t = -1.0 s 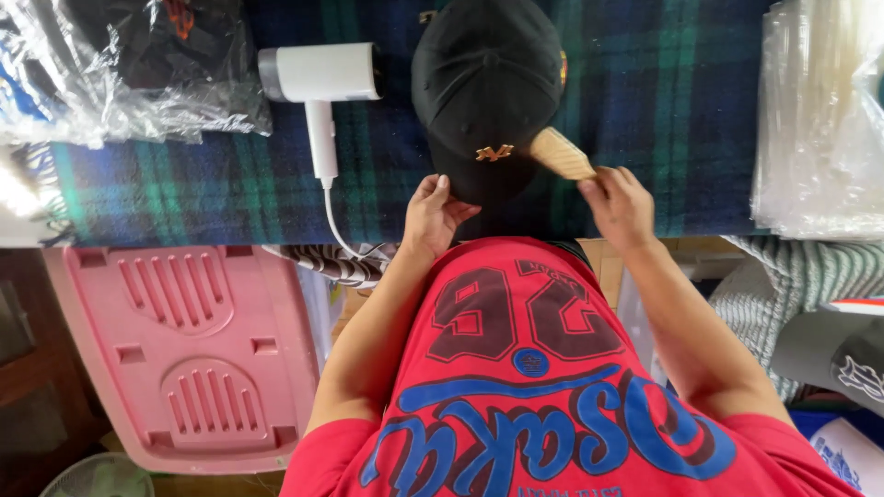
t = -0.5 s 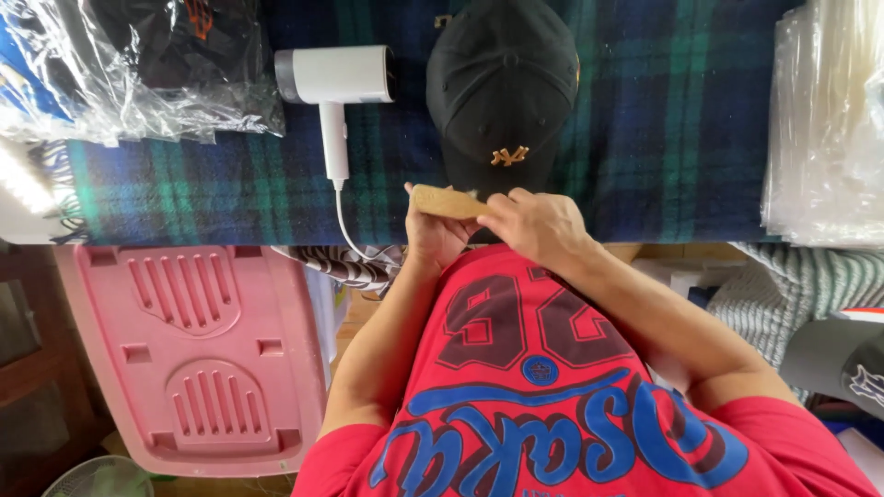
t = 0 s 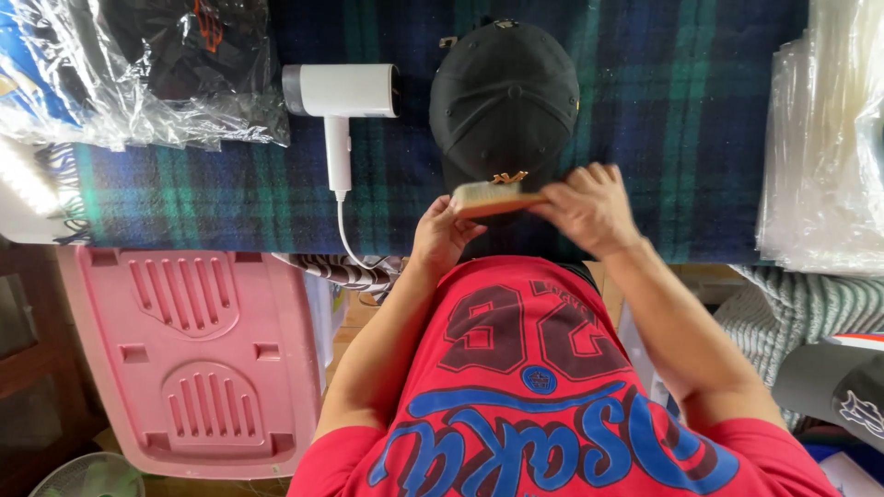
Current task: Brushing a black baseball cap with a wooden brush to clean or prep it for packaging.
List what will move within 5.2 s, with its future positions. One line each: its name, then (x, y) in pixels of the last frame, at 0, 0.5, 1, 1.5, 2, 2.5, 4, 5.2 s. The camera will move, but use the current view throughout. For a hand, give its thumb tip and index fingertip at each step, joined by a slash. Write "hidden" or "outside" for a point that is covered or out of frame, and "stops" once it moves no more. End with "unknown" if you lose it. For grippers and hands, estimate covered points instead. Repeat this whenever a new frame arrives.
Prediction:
wooden brush: (495, 200) (531, 118) (598, 124) (591, 53) (557, 54) (529, 79) (427, 9) (481, 93)
black baseball cap: (504, 117) (506, 126) (504, 118) (497, 118) (500, 129) (498, 107) (502, 96) (496, 116)
left hand: (455, 197)/(456, 200) (457, 198)/(459, 200) (455, 198)/(459, 200) (455, 200)/(458, 202) (454, 200)/(458, 203) (520, 192)/(497, 144) (409, 61)/(410, 55) (452, 151)/(444, 126)
right hand: (543, 202)/(554, 193) (568, 156)/(576, 165) (603, 157)/(601, 160) (618, 107)/(615, 87) (589, 100)/(587, 75) (549, 153)/(566, 131) (514, 126)/(507, 113) (524, 34)/(525, 7)

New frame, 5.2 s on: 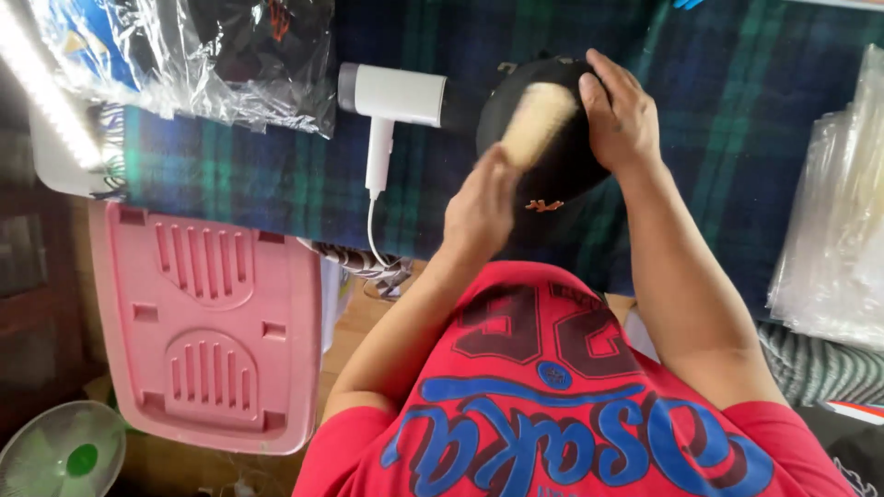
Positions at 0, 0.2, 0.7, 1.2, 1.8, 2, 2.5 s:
wooden brush: (535, 127) (460, 191) (485, 171) (478, 185) (601, 232) (511, 257) (590, 131)
left hand: (497, 178)/(493, 152) (451, 203)/(453, 199) (476, 206)/(476, 193) (418, 197)/(466, 194) (485, 193)/(487, 189) stops
right hand: (586, 80)/(589, 53) (593, 77)/(598, 51) (514, 229)/(528, 193) (501, 227)/(514, 219) (614, 258)/(621, 256) (554, 263)/(560, 260) (616, 183)/(618, 205)

